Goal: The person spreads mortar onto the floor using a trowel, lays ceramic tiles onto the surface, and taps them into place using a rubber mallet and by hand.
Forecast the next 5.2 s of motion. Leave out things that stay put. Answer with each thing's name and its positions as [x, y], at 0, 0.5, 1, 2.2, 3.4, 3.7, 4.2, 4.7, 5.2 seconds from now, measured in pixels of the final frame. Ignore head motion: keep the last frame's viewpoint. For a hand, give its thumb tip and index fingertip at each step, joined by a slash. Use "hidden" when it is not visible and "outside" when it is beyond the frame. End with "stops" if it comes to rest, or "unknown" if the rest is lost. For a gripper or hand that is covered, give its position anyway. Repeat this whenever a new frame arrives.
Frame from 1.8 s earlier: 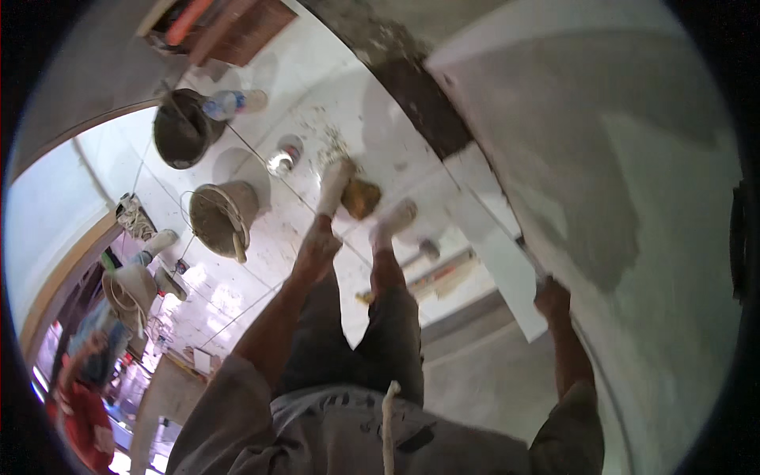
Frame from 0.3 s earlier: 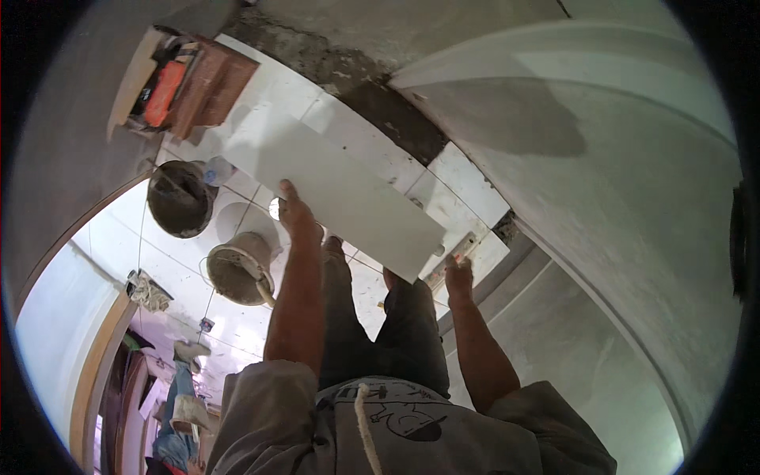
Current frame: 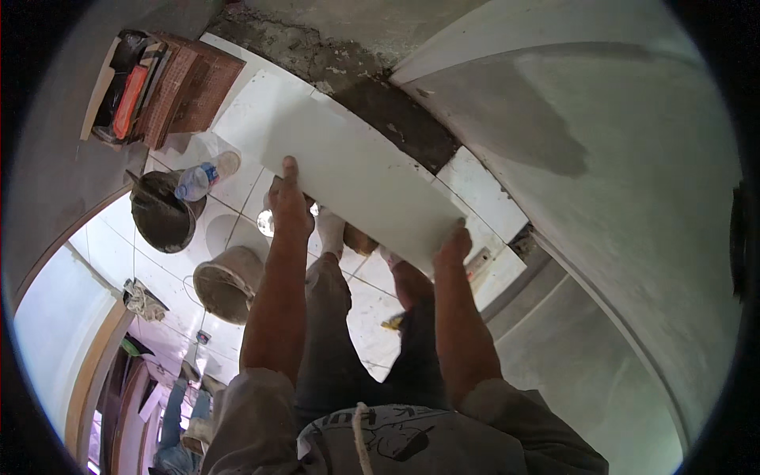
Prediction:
long white ceramic tile: [350, 178] [379, 117] [385, 114] [380, 133] [389, 112] stops
left hand: [284, 160]/[295, 160] [300, 50]/[307, 51] [308, 68]/[301, 67] [301, 110]/[298, 105] [316, 76]/[315, 70] [317, 76]/[315, 71] [319, 80]/[315, 71] [321, 83]/[316, 74] [321, 88]/[317, 75]
right hand: [459, 219]/[451, 219] [460, 150]/[453, 156] [466, 142]/[462, 148] [458, 169]/[452, 171] [453, 155]/[456, 156] [453, 154]/[456, 155] [440, 155]/[452, 155] [441, 157]/[452, 157] [444, 148]/[460, 145]

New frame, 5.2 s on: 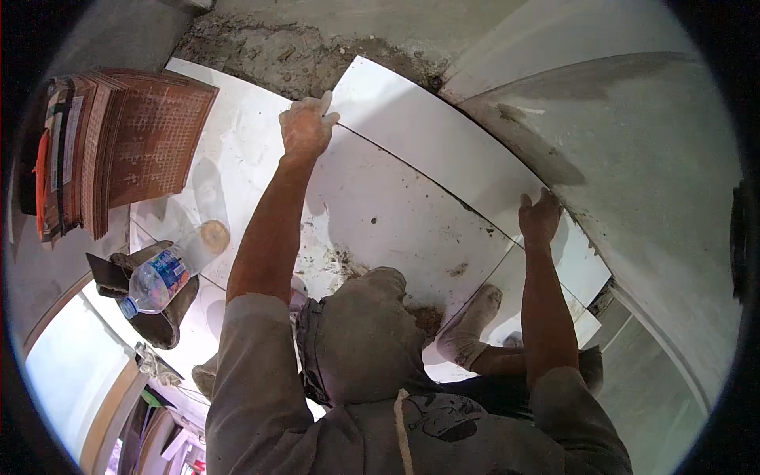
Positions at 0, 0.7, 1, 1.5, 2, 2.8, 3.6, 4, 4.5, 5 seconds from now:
long white ceramic tile: [442, 142] [437, 140] [419, 131] [450, 149] [477, 166] stops
rubber mallet with wooden handle: hidden hidden hidden hidden hidden [482, 378] [497, 344] [495, 343] [497, 347] [501, 349]
left hand: [335, 117]/[328, 96] [337, 121]/[328, 98] [336, 122]/[328, 98] [329, 125]/[319, 102] [321, 123]/[309, 109] [413, 123]/[407, 107] [396, 152]/[403, 120] [393, 155]/[405, 125] [410, 155]/[405, 127] [423, 155]/[404, 132]
right hand: [525, 198]/[545, 192] [530, 185]/[528, 166] [448, 62]/[441, 50] [522, 196]/[519, 183] [588, 426]/[587, 426] [426, 425]/[423, 424] [482, 356]/[486, 353] [483, 349]/[485, 348] [485, 351]/[486, 351] [483, 354]/[489, 355]

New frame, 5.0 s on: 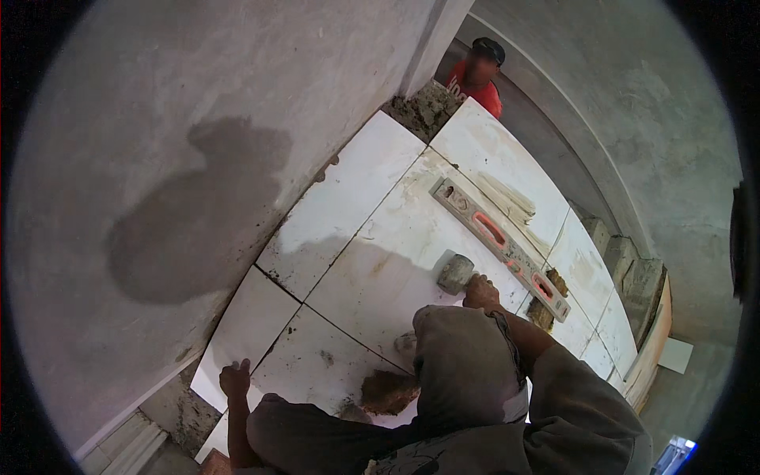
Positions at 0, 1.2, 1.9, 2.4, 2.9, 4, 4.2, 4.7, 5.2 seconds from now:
rubber mallet with wooden handle: [464, 278] [479, 298] [479, 298] [479, 298] [479, 298] [479, 298] [480, 297] [482, 296] hidden
dirty yellow-brown sponge: [388, 392] [388, 392] [387, 392] [363, 355] [371, 310] [377, 317] stops
left hand: [246, 363]/[236, 368] [264, 360]/[249, 343] [357, 373]/[332, 381] [375, 349]/[343, 351] [406, 305]/[382, 295] [298, 454]/[289, 448] [318, 464]/[320, 468] [323, 459]/[324, 459] outside/[311, 473]
right hand: [468, 299]/[476, 285] [504, 368]/[538, 346] [517, 368]/[549, 345] [499, 377]/[536, 356] [500, 377]/[537, 356] [496, 356]/[513, 347] [499, 344]/[511, 336] [511, 313]/[514, 305] [480, 300]/[486, 286]

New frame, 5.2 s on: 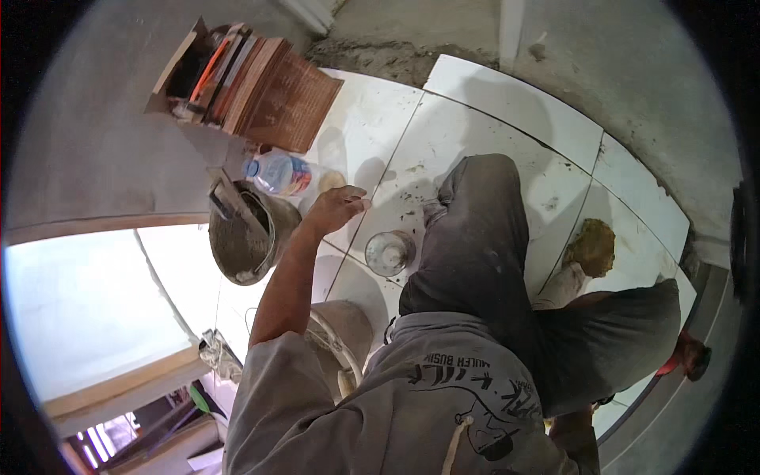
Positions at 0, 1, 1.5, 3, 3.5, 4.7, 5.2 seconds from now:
rubber mallet with wooden handle: hidden hidden [674, 282] [541, 123] [555, 132] [550, 125] [405, 45]
small white labeled can: [389, 253] [344, 231] [337, 228] stops
left hand: [362, 211]/[359, 198] [348, 221]/[342, 194] [425, 111]/[412, 102] [448, 86]/[429, 75] [449, 86]/[431, 73] [455, 93]/[442, 79] [459, 96]/[439, 88]
right hand: [564, 349]/[572, 351] [572, 352]/[572, 355] [666, 320]/[666, 325] [542, 156]/[549, 170] [555, 159]/[560, 173] [547, 153]/[550, 162] [433, 52]/[435, 52]

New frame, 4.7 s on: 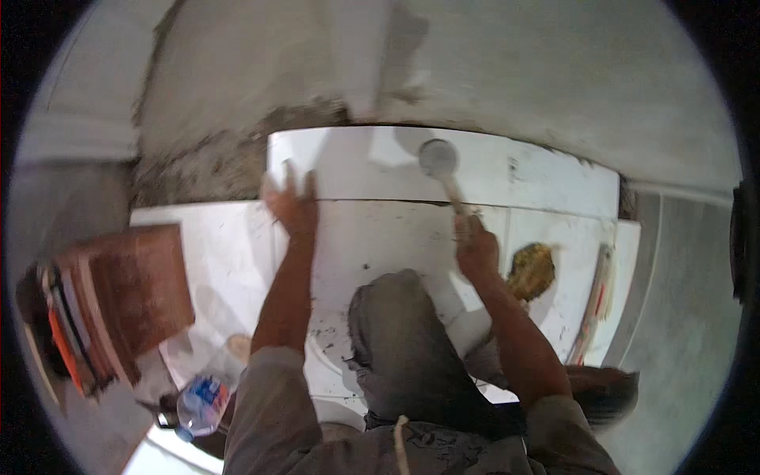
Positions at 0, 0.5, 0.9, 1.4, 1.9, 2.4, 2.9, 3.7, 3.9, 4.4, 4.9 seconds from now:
rubber mallet with wooden handle: [448, 180] [221, 159] [272, 161] [284, 171] [261, 157] [250, 155] [249, 145] [492, 197] [481, 194] [489, 177] [489, 175]
left hand: [312, 175]/[288, 163] [317, 178]/[290, 178] [310, 177]/[282, 176] [307, 179]/[278, 177] [304, 177]/[274, 175] [297, 182]/[267, 178] [306, 188]/[276, 182] [329, 171]/[292, 159] stops
right hand: [454, 221]/[458, 222] [261, 162]/[264, 155] [246, 186]/[245, 179] [256, 183]/[253, 182] [235, 179]/[235, 170] [247, 189]/[250, 177] [257, 186]/[262, 171] [484, 229]/[478, 238] [474, 233]/[470, 244] [478, 216]/[480, 227] [480, 217]/[475, 228]

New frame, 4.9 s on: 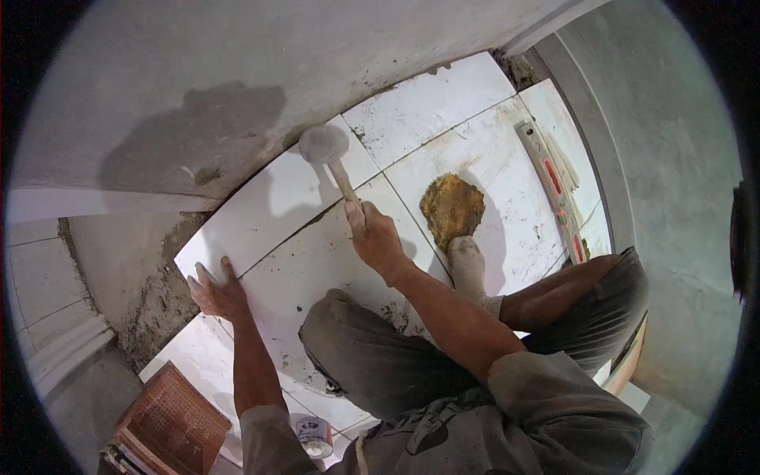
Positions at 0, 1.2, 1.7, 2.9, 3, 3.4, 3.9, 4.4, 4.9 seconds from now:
rubber mallet with wooden handle: [335, 166] [364, 155] [364, 142] [323, 163] [334, 167] [363, 192] [276, 207] [204, 234] [189, 241]
left hand: [226, 260]/[197, 265] [229, 260]/[199, 264] [231, 260]/[200, 263] [232, 262]/[201, 266] [231, 261]/[201, 265] [252, 267]/[230, 255] [261, 272]/[229, 272] [256, 273]/[226, 276] unknown
right hand: [350, 209]/[360, 217] [369, 209]/[372, 215] [365, 192]/[369, 208] [349, 200]/[358, 215] [360, 206]/[369, 225] [386, 228]/[396, 244] [316, 237]/[331, 241] [241, 251]/[251, 238] [234, 251]/[248, 241]

